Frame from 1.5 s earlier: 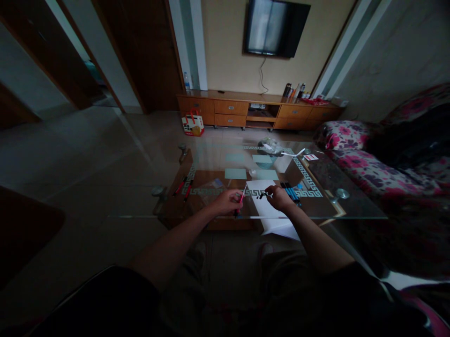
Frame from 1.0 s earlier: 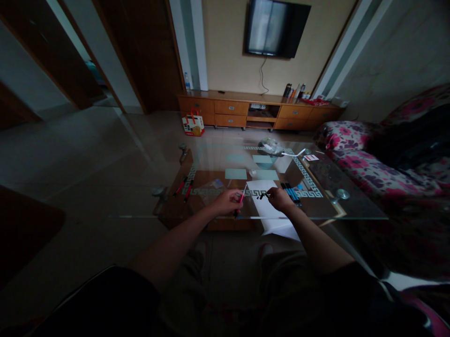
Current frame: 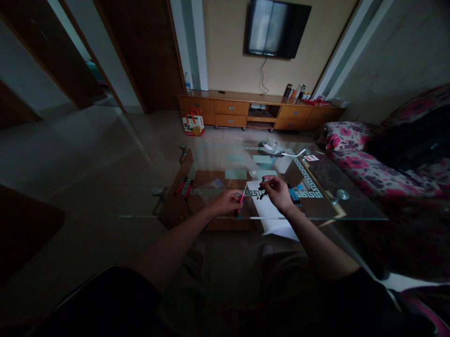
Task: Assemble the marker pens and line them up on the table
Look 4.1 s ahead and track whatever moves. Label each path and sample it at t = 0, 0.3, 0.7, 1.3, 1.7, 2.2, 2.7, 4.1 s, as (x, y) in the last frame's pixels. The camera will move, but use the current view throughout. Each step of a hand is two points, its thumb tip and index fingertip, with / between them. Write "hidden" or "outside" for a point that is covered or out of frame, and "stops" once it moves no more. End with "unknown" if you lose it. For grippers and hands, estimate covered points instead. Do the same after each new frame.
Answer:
clear pen barrel: (268, 182) (266, 182) (264, 183) (261, 185) (260, 185) (259, 186) (258, 187) (251, 195)
right hand: (263, 183)/(263, 179) (263, 182)/(263, 183) (261, 183)/(260, 181) (257, 189)/(258, 185) (256, 190)/(256, 184) (256, 190)/(256, 184) (256, 191)/(256, 185) (250, 200)/(248, 194)

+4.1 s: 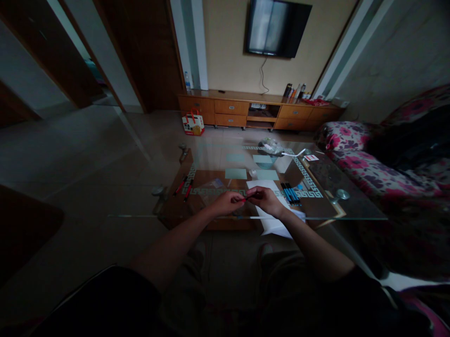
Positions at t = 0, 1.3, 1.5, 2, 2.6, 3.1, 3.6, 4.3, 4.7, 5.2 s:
right hand: (249, 200)/(248, 194) (247, 199)/(244, 194) (249, 200)/(243, 193) (248, 198)/(244, 194) (251, 198)/(244, 192) (248, 198)/(245, 195) (247, 198)/(247, 199) (271, 187)/(264, 182) (264, 198)/(260, 192) (264, 197)/(261, 194)

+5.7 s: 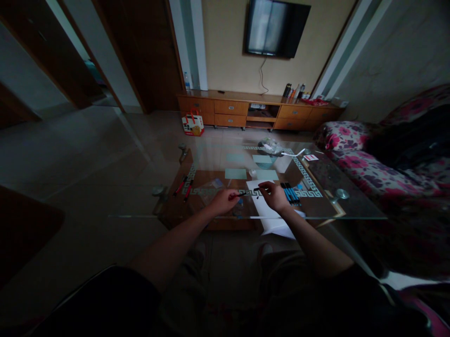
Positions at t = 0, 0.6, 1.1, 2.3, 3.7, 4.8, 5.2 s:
black pen grip: (259, 188) (250, 191) (250, 191) (248, 193) (242, 197) stops
right hand: (262, 189)/(259, 187) (255, 191)/(253, 189) (255, 190)/(252, 188) (254, 191)/(251, 190) (260, 199)/(257, 196) (251, 195)/(250, 194) (249, 197)/(248, 196)

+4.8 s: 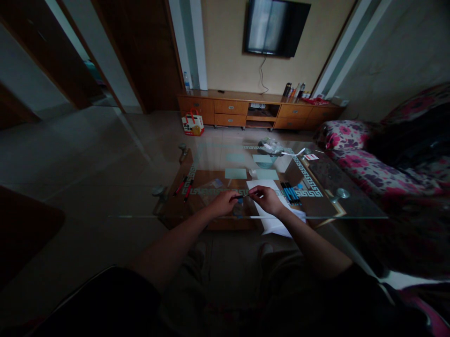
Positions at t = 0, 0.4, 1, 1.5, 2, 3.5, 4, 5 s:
red marker pen: (237, 197) (239, 197) (240, 198) (241, 198) (242, 196) (248, 193) (248, 193) (298, 190)
black pen grip: (240, 197) (241, 197) (243, 198) (243, 198) (245, 196) (252, 184) (251, 183) hidden
left hand: (238, 201)/(242, 199) (239, 201)/(244, 199) (241, 203)/(245, 199) (241, 203)/(244, 201) (242, 200)/(244, 202) (244, 213)/(241, 209) (245, 213)/(240, 210) (184, 184)/(184, 180)
right hand: (251, 195)/(250, 194) (249, 197)/(248, 196) (249, 195)/(250, 203) (248, 196)/(249, 200) (250, 192)/(250, 201) (247, 195)/(247, 198) (245, 195)/(245, 198) (300, 194)/(299, 194)

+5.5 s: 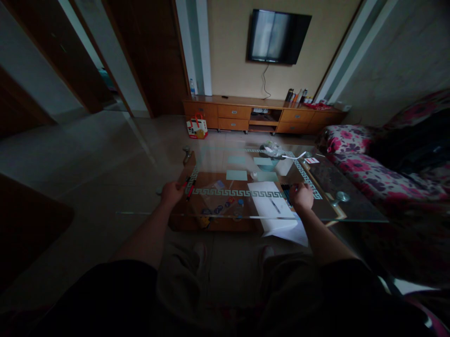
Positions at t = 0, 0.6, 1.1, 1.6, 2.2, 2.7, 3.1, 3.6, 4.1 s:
red marker pen: (177, 187) (212, 179) (234, 194) (235, 195) (235, 196) (234, 195) (234, 195) (233, 195) (230, 194)
left hand: (185, 187)/(181, 187) (208, 186)/(210, 186) (230, 197)/(233, 197) stops
right hand: (294, 187)/(295, 185) (258, 188)/(257, 186) (246, 190)/(246, 200) (242, 193)/(242, 203) (241, 195)/(241, 202) (241, 197)/(242, 195) (243, 195)/(244, 201) (242, 194)/(243, 200) (250, 192)/(250, 192)

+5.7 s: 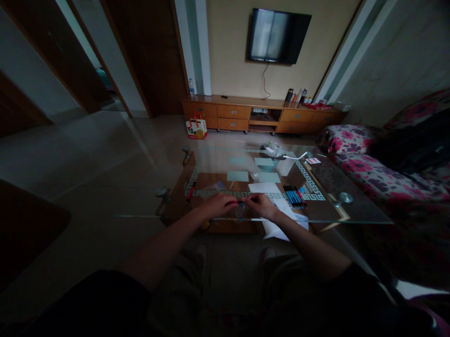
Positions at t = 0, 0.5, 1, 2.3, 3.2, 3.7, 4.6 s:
right hand: (243, 200)/(247, 207) (243, 201)/(246, 206) (241, 203)/(242, 209) (246, 200)/(244, 199) (267, 201)/(261, 195) (264, 202)/(259, 195) (248, 197)/(247, 200)

